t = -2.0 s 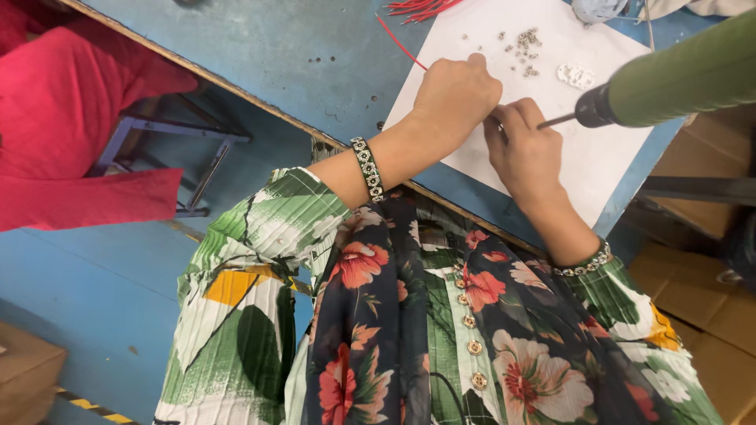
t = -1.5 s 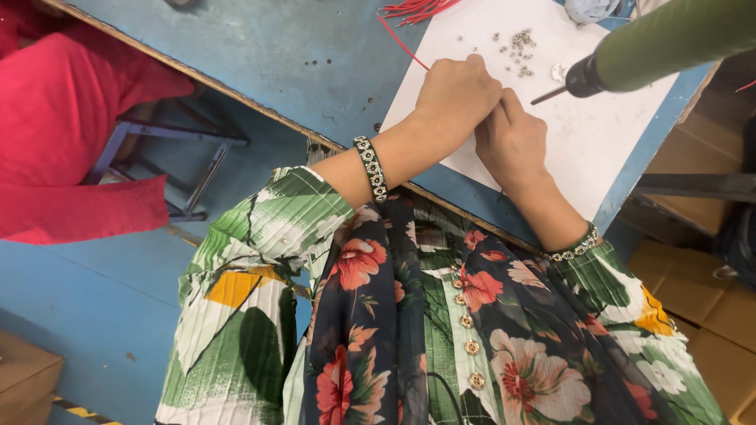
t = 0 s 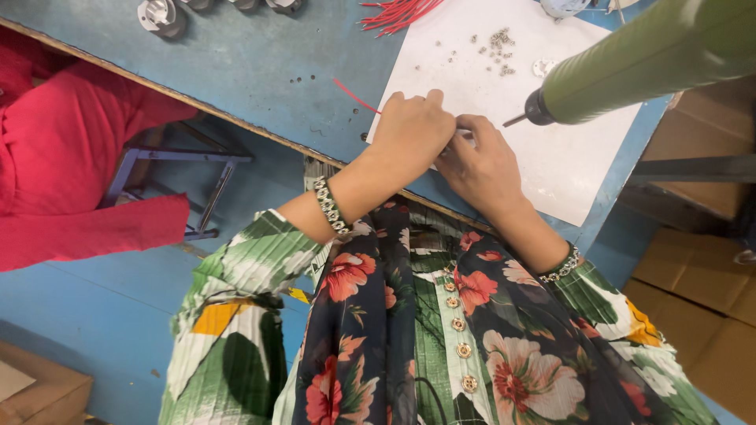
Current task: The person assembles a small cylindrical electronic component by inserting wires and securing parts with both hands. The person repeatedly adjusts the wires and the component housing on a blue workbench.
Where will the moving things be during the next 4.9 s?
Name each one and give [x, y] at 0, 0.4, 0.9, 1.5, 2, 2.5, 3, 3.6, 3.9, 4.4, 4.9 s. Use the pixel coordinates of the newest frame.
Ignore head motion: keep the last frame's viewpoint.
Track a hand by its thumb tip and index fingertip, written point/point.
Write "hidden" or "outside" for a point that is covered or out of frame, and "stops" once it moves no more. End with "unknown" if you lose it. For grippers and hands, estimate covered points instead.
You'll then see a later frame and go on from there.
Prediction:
round gray LED housing with red and black wires: [458, 137] [446, 137] [447, 139] [443, 141] [446, 143] [448, 141] [449, 144] [447, 141] [448, 142] [446, 136] [447, 147]
left hand: [438, 134]/[437, 129] [428, 143]/[435, 127] [433, 147]/[434, 144] [422, 144]/[440, 134] [429, 151]/[428, 150] [428, 150]/[430, 152] [433, 150]/[446, 131] [429, 155]/[433, 148] [431, 157]/[437, 153] [428, 152]/[431, 151] [429, 184]/[438, 144]
right hand: [435, 154]/[446, 130] [438, 155]/[458, 127] [434, 160]/[462, 121] [434, 162]/[461, 124] [436, 161]/[458, 127] [440, 159]/[462, 129] [441, 162]/[465, 111] [439, 162]/[460, 113] [442, 163]/[459, 115] [440, 160]/[451, 143] [450, 162]/[466, 122]

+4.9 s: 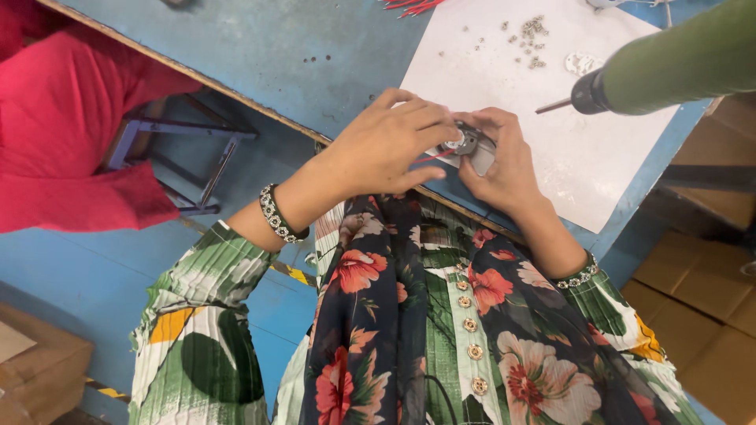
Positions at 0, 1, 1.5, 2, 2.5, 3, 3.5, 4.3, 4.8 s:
left hand: [440, 177]/[453, 136] [425, 160]/[445, 151] [429, 177]/[448, 143] [432, 152]/[444, 138] [442, 152]/[444, 141] [436, 157]/[452, 148] [439, 154]/[450, 149] [451, 144]/[457, 144] [445, 175]/[452, 136]
right hand: [462, 154]/[483, 113] [448, 164]/[470, 117] [447, 164]/[470, 134] [451, 163]/[467, 140] [455, 162]/[467, 141] [454, 160]/[481, 129] [452, 162]/[482, 131] [457, 158]/[471, 136] [455, 160]/[482, 131]

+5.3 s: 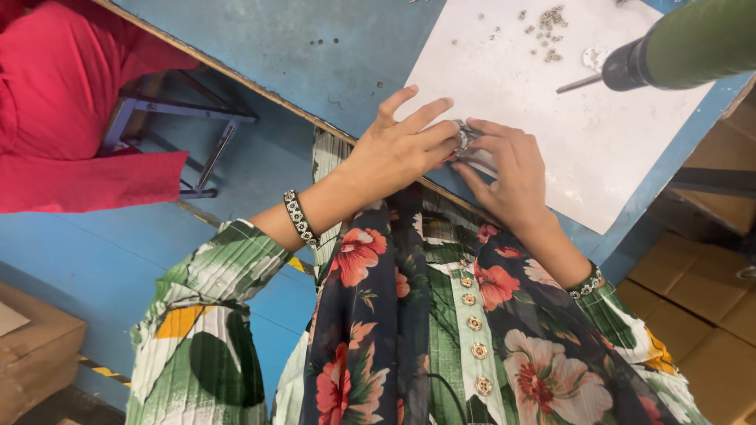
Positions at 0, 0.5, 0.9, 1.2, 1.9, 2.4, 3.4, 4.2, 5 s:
round gray LED housing with red and black wires: [462, 138] [462, 146] [462, 145] [460, 145] [455, 143] [458, 142] [462, 145] [451, 150] [454, 152]
left hand: [445, 154]/[447, 145] [446, 155]/[449, 151] [437, 154]/[448, 151] [440, 157]/[451, 143] [437, 153]/[438, 144] [431, 148]/[436, 147] [447, 160]/[444, 153] [436, 167]/[442, 151] [430, 173]/[436, 164]
right hand: [459, 165]/[475, 145] [458, 164]/[476, 146] [461, 164]/[479, 148] [464, 164]/[484, 149] [457, 165]/[465, 151] [462, 163]/[468, 148] [464, 162]/[481, 138] [473, 180]/[482, 178] [447, 173]/[454, 126]

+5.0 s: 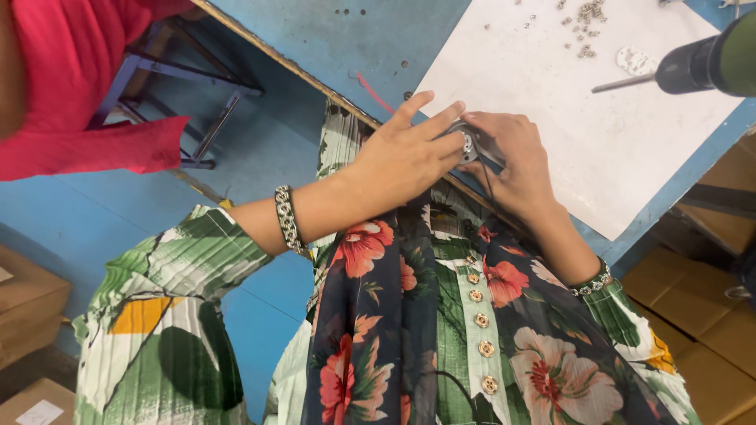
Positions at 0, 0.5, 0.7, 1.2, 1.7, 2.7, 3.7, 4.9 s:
left hand: [439, 163]/[445, 155] [439, 168]/[454, 146] [434, 162]/[446, 154] [440, 163]/[448, 150] [435, 158]/[445, 137] [454, 149]/[454, 144] [440, 173]/[456, 154] [438, 172]/[446, 154]
right hand: [456, 165]/[469, 117] [458, 164]/[469, 119] [455, 165]/[468, 119] [456, 164]/[471, 118] [473, 147]/[488, 137] [480, 137]/[482, 136] [458, 174]/[468, 132] [455, 177]/[465, 135]

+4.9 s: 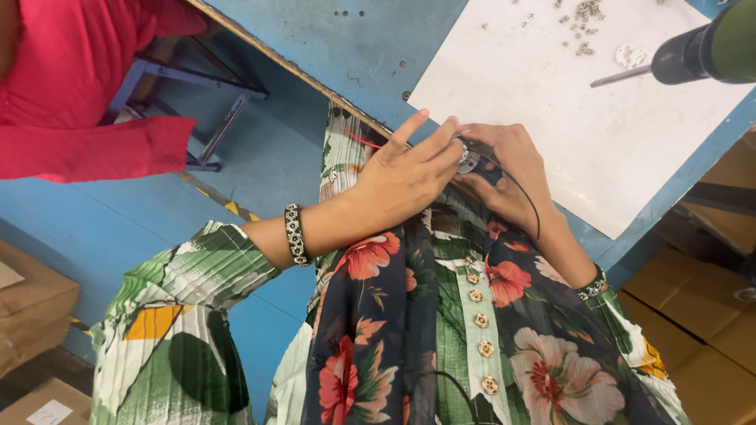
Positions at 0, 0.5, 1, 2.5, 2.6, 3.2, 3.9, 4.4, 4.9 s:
left hand: [439, 172]/[447, 154] [444, 169]/[452, 157] [441, 159]/[447, 146] [438, 169]/[451, 156] [435, 167]/[447, 157] [450, 164]/[450, 160] [446, 160]/[456, 159] stops
right hand: [457, 177]/[467, 134] [455, 178]/[468, 134] [458, 176]/[468, 130] [468, 175]/[481, 127] [454, 181]/[477, 126] [466, 185]/[477, 165] [468, 179]/[477, 163] stops

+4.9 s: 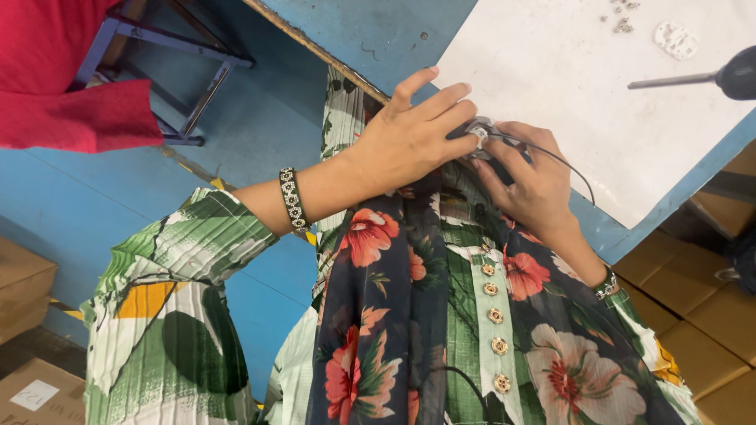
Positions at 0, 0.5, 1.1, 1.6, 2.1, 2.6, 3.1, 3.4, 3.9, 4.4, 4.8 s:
round gray LED housing with red and black wires: [478, 138] [479, 138] [473, 139] [472, 136] [467, 131] [467, 129] [465, 130] [465, 130] [470, 132] stops
left hand: [453, 139]/[462, 139] [444, 140]/[457, 138] [449, 169]/[460, 143] [452, 173]/[456, 134] [449, 140]/[455, 127] [445, 132]/[457, 121] [444, 141]/[455, 127] [445, 145]/[455, 128] [443, 155]/[460, 133] [449, 136]/[447, 137] [453, 156]/[458, 146]
right hand: [477, 160]/[487, 141] [479, 159]/[489, 143] [476, 159]/[499, 141] [467, 157]/[498, 134] [458, 156]/[469, 127] [463, 157]/[470, 132] [459, 160]/[468, 134] [459, 158]/[468, 133] [464, 155]/[478, 136] [470, 156]/[479, 136] [471, 160]/[482, 139]

